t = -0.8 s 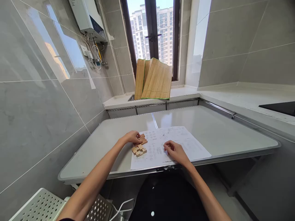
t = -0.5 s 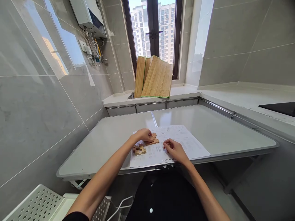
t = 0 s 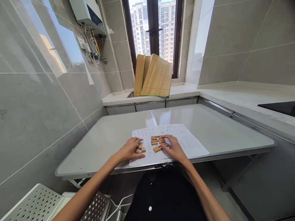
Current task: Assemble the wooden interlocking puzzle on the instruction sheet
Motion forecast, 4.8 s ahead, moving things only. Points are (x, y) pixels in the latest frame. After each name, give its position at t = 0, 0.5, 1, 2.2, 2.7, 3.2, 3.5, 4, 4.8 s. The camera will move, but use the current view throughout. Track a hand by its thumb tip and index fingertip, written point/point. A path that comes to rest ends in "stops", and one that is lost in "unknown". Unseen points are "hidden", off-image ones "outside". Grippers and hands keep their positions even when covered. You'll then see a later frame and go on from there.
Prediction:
notched brown wooden puzzle slat: (159, 148) (158, 148) (160, 148) (171, 136) (170, 136) (170, 135) (168, 135) (166, 136) (166, 135)
notched brown wooden puzzle slat: (158, 142) (154, 143) (157, 144) (161, 143) (165, 143) (166, 141) (165, 141) (164, 142) (163, 142)
bunch of pale wooden puzzle blocks: (140, 149) (138, 139) stops
left hand: (145, 157)/(144, 142) (143, 142)/(140, 133) (154, 140)/(151, 140) (160, 146)/(157, 144) (166, 145)/(166, 151) (166, 142)/(165, 149) stops
right hand: (162, 144)/(162, 138) (157, 151)/(156, 141) (160, 149)/(161, 145) (170, 135)/(168, 141) (174, 133)/(168, 142) (174, 132)/(167, 141) (171, 134)/(169, 142) (170, 137)/(163, 135) (168, 138)/(163, 131)

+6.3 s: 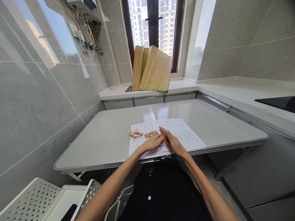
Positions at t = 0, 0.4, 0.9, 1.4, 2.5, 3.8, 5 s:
notched brown wooden puzzle slat: (163, 132) (163, 132) (142, 130) (139, 134) (139, 134) (140, 135) (146, 134)
notched brown wooden puzzle slat: (162, 136) (162, 136) (143, 132) (139, 137) (139, 136) (141, 138) (146, 135)
left hand: (166, 137)/(163, 144) (166, 136)/(164, 143) (144, 133)/(146, 135) (139, 136)/(143, 139) (140, 137)/(144, 139) (141, 137)/(144, 138) (146, 142)/(148, 138)
right hand: (168, 132)/(160, 128) (169, 131)/(161, 127) (160, 137)/(159, 133) (151, 136)/(149, 135) (154, 131)/(156, 132) (152, 134)/(150, 134) (151, 135)/(152, 135)

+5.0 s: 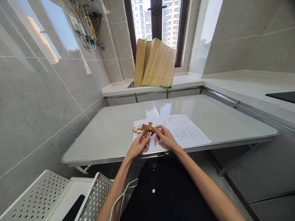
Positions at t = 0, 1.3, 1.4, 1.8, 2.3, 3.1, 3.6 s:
notched brown wooden puzzle slat: (149, 129) (149, 129) (149, 129) (149, 129) (149, 129) (150, 128) (175, 116)
notched brown wooden puzzle slat: (149, 130) (149, 130) (149, 130) (149, 130) (149, 130) (150, 129) (175, 116)
notched brown wooden puzzle slat: (148, 128) (149, 128) (149, 128) (149, 128) (149, 129) (148, 128) (176, 117)
right hand: (155, 130)/(155, 130) (154, 131)/(152, 131) (154, 131)/(152, 131) (155, 131)/(153, 131) (153, 132)/(152, 135) (154, 130)/(154, 135) (177, 116)/(177, 120)

